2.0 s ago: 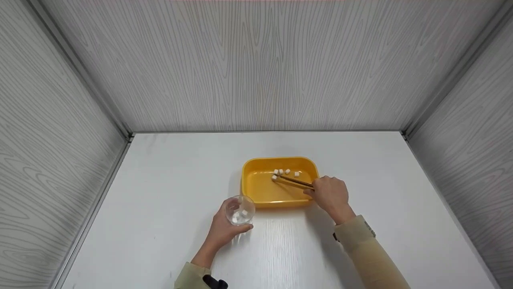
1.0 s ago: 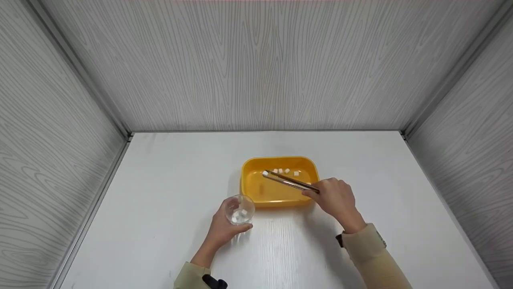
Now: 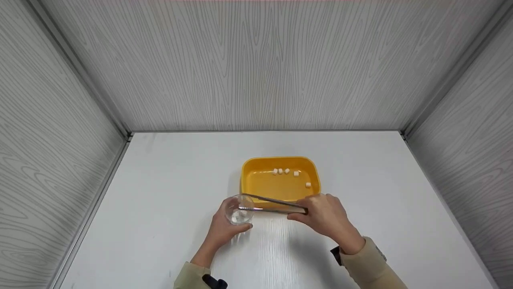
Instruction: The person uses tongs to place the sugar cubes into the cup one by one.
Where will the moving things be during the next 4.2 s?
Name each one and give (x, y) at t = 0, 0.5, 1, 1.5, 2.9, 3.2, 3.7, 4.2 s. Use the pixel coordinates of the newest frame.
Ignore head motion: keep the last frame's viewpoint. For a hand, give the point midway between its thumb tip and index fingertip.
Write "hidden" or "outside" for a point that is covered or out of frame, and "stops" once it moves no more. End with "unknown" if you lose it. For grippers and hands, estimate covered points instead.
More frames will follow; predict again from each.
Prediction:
metal tongs: (277, 206) (291, 193) (313, 183) (322, 190) (325, 188) (323, 186) (318, 186) (317, 185)
right hand: (291, 212) (304, 200) (323, 191) (331, 195) (329, 189) (333, 184) stops

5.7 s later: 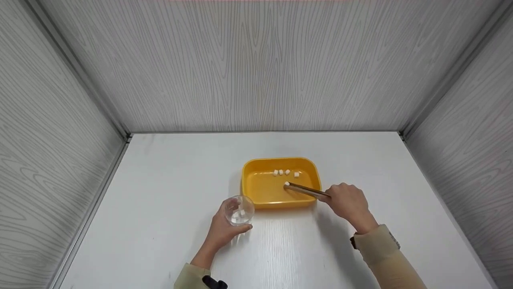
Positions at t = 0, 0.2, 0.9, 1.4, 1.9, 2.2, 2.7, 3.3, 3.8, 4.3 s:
metal tongs: (313, 192) (310, 190) (293, 195) (279, 209) (290, 199) (304, 191) (312, 188) stops
white sugar cube: (287, 184) (284, 180) (261, 186) (243, 205) hidden hidden hidden hidden hidden hidden
right hand: (320, 197) (319, 196) (306, 203) (290, 211) (304, 206) (313, 198) (321, 193) (323, 193) (320, 191) (317, 193)

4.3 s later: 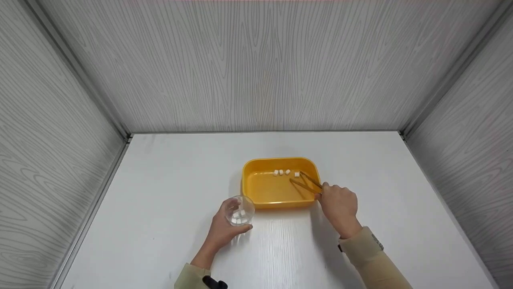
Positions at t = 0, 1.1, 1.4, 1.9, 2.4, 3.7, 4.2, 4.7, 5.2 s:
metal tongs: (313, 185) (311, 185) (311, 185) (313, 186) (305, 186) (286, 198) (301, 190) (307, 187) (310, 185)
white sugar cube: (297, 174) (295, 175) (295, 176) (294, 175) (283, 172) hidden hidden hidden hidden
right hand: (318, 192) (317, 191) (318, 193) (319, 193) (315, 196) (297, 205) (309, 197) (314, 194) (316, 193)

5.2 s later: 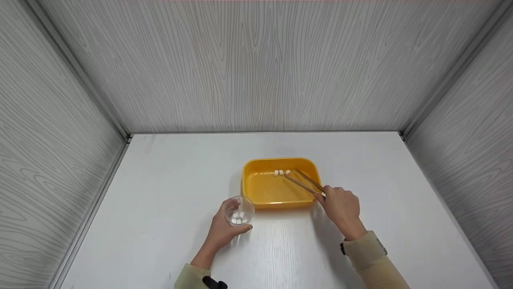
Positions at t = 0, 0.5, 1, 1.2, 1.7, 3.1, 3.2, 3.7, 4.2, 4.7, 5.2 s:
metal tongs: (310, 185) (308, 185) (307, 184) (307, 184) (307, 183) (307, 187) (304, 187) (290, 195) (277, 209) (289, 199) (301, 190)
white sugar cube: (288, 172) (288, 172) (288, 172) (287, 172) (288, 172) (285, 173) (282, 173) (262, 182) hidden hidden hidden
right hand: (316, 194) (314, 192) (314, 191) (313, 191) (313, 191) (315, 197) (313, 197) (304, 205) (292, 216) (299, 207) (310, 196)

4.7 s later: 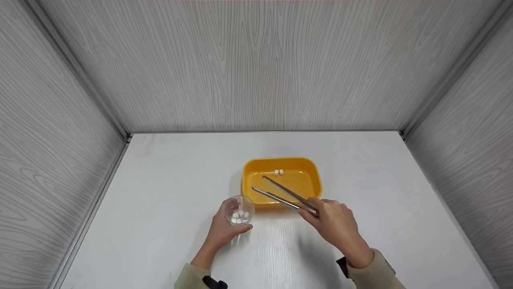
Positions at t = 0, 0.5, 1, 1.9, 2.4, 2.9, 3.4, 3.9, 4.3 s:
metal tongs: (289, 198) (301, 190) (305, 187) (303, 184) stops
right hand: (299, 206) (310, 196) (314, 195) (311, 194) (310, 192) stops

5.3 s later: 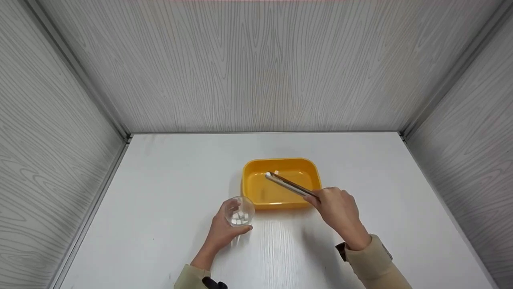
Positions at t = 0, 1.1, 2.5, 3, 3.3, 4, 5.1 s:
metal tongs: (295, 187) (276, 207) (303, 184) (301, 182) (299, 182) stops
right hand: (307, 198) (286, 213) (312, 194) (310, 192) (308, 190) stops

